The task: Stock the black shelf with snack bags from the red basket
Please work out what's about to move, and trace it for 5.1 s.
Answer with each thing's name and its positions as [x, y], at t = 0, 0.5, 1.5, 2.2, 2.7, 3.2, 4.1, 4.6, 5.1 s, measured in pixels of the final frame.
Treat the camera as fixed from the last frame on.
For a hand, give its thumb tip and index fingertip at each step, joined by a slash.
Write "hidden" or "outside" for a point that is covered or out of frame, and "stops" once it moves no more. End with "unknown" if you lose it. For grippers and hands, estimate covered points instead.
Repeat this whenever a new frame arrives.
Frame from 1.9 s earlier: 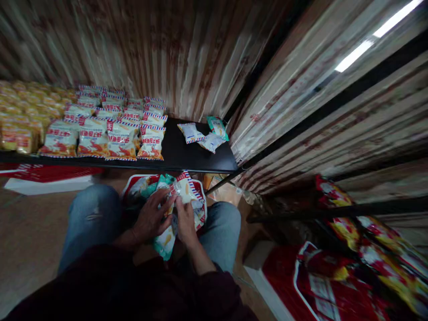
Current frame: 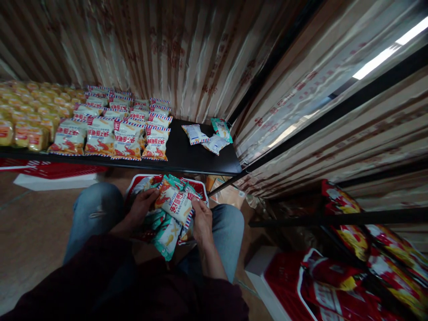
white and orange shrimp snack bag: [176, 202] [182, 197] [174, 218] [183, 213] [190, 174] [196, 134] [197, 127] [193, 125] [191, 127]
left hand: [162, 192]/[159, 199] [163, 194]/[165, 197] [176, 202]/[171, 194] [188, 214]/[184, 198] [192, 166]/[187, 164] [191, 141]/[182, 132] [200, 136]/[192, 127] [186, 133]/[188, 129] [183, 134]/[186, 131]

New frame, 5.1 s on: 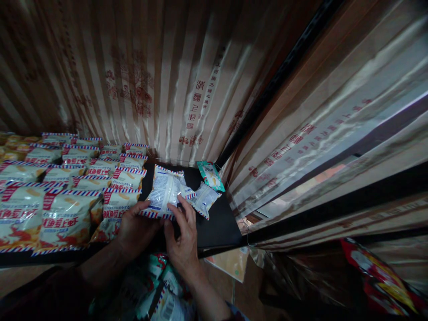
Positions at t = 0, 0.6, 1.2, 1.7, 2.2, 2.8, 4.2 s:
white snack bag with striped edges: [187, 190] [187, 190] [187, 190] [187, 190] [186, 177] [184, 164] [198, 175]
right hand: [171, 221]/[168, 205] [169, 220]/[175, 195] [174, 209]/[170, 201] [184, 188]/[181, 183] [170, 198]/[170, 184] [181, 178]/[177, 169] [182, 197]/[179, 190]

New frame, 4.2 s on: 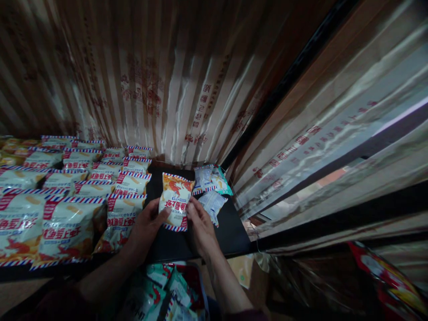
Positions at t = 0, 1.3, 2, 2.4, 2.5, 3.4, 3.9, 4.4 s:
white and orange shrimp snack bag: [176, 202] [193, 215] [179, 197] [182, 196] [183, 195] [179, 194] [185, 207] [188, 203]
left hand: [173, 207]/[170, 200] [182, 225]/[184, 216] [169, 208]/[170, 202] [168, 209]/[164, 201] [168, 213]/[163, 198] [170, 221]/[170, 203] [168, 212]/[164, 195] [166, 208]/[164, 212]
right hand: [191, 204]/[186, 196] [209, 197]/[208, 198] [188, 206]/[188, 197] [189, 204]/[191, 195] [190, 203]/[192, 194] [188, 203]/[191, 193] [204, 212]/[202, 195] [212, 199]/[212, 186]

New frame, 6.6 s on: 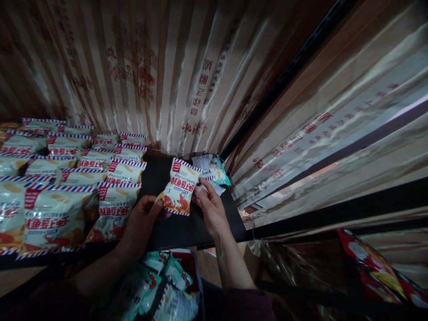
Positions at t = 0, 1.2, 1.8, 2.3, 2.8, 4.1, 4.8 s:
white and orange shrimp snack bag: [181, 187] [175, 183] [168, 180] [164, 170] [160, 158] [156, 153] [156, 152]
left hand: [166, 200]/[161, 204] [163, 213]/[166, 191] [159, 208]/[160, 188] unknown
right hand: [198, 189]/[199, 180] [183, 193]/[186, 188] [173, 196]/[176, 194] [172, 183]/[173, 180] [168, 170]/[168, 168] [163, 164]/[163, 161] [163, 165]/[162, 160]

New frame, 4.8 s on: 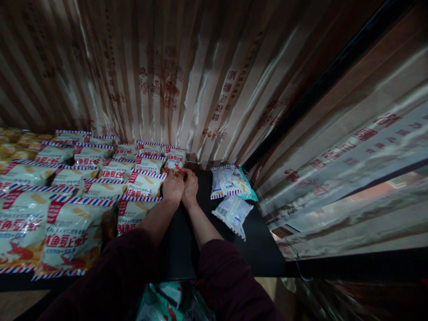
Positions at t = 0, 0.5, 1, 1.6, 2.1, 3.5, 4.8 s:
right hand: [181, 177]/[181, 171] [183, 179]/[182, 171] [184, 197]/[180, 188] [184, 269]/[176, 244] outside outside outside

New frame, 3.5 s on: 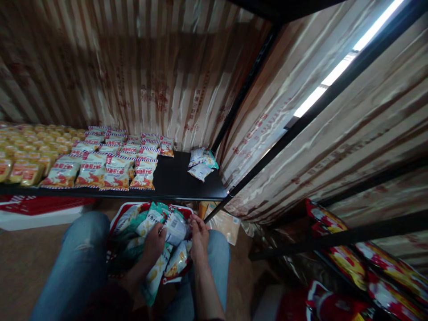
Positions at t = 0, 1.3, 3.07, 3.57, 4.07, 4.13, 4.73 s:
white and orange shrimp snack bag: [175, 226] [164, 211] [162, 213] [157, 211] [159, 207] [160, 206] [161, 201]
left hand: [163, 228]/[165, 231] [148, 214]/[149, 215] [144, 233]/[146, 224] [142, 220]/[146, 218] [142, 222]/[144, 221] [144, 221]/[146, 221] [150, 219]/[150, 218]
right hand: [193, 219]/[192, 216] [183, 204]/[182, 201] [181, 199]/[183, 194] [179, 198]/[177, 195] [183, 195]/[180, 197] [184, 194]/[181, 197] [184, 198]/[188, 193]

